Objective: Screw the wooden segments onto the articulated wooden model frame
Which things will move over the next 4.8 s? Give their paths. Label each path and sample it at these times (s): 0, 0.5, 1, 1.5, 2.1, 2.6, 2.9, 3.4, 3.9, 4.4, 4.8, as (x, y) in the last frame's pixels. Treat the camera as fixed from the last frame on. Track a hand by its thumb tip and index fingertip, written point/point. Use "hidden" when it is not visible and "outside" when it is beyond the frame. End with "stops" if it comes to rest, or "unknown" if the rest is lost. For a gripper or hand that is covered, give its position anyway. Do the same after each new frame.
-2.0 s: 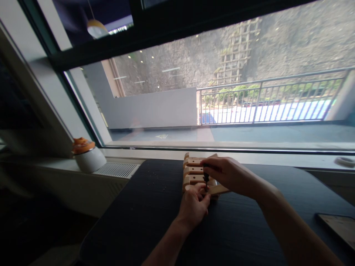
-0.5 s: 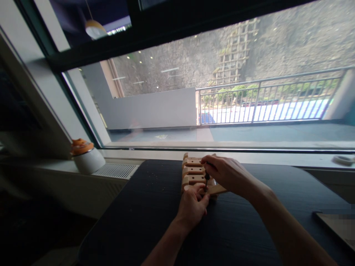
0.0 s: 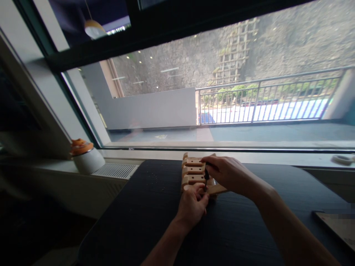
right hand: (207, 165)/(201, 163) (206, 165)/(200, 166) (204, 164)/(204, 167) (202, 166)/(197, 167) (203, 165)/(197, 166) (203, 166)/(195, 163) (203, 166)/(200, 166) (203, 166)/(198, 163) (203, 165)/(205, 167) (202, 168)/(193, 165) (203, 166)/(201, 169)

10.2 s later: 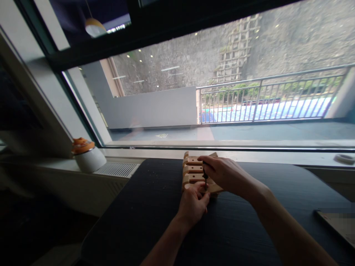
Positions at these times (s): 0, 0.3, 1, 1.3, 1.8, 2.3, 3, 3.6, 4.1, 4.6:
right hand: (205, 164)/(197, 161) (206, 163)/(202, 161) (204, 165)/(196, 165) (203, 164)/(202, 167) (205, 165)/(198, 163) (203, 166)/(205, 168) (202, 168)/(204, 173) (205, 163)/(202, 166) (207, 162)/(200, 162) (204, 164)/(200, 166)

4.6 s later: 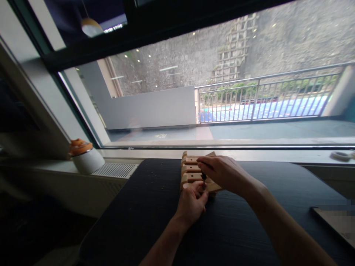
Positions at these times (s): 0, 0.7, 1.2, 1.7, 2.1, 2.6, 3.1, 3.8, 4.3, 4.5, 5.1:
right hand: (202, 163)/(197, 165) (201, 164)/(199, 168) (203, 164)/(198, 164) (202, 164)/(200, 165) (203, 165)/(208, 167) (200, 166)/(193, 165) (203, 163)/(203, 166) (204, 163)/(197, 163) (203, 164)/(204, 168) (201, 163)/(198, 167) (203, 162)/(198, 164)

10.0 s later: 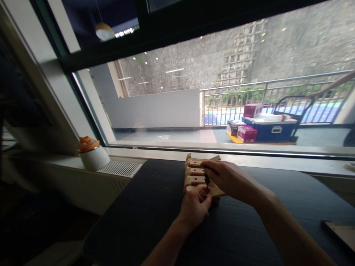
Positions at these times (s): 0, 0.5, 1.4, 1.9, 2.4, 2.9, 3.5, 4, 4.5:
left hand: (211, 196)/(211, 189) (211, 196)/(210, 189) (212, 196)/(211, 189) (211, 196)/(210, 189) (211, 196)/(211, 190) (212, 196)/(212, 190) (212, 192)/(212, 188) (210, 188)/(214, 192) (211, 189)/(213, 191)
right hand: (206, 169)/(200, 170) (207, 167)/(208, 170) (208, 166)/(204, 167) (208, 165)/(204, 165) (208, 166)/(206, 167) (206, 168)/(200, 166) (205, 167)/(206, 169) (287, 206)/(280, 178) unknown

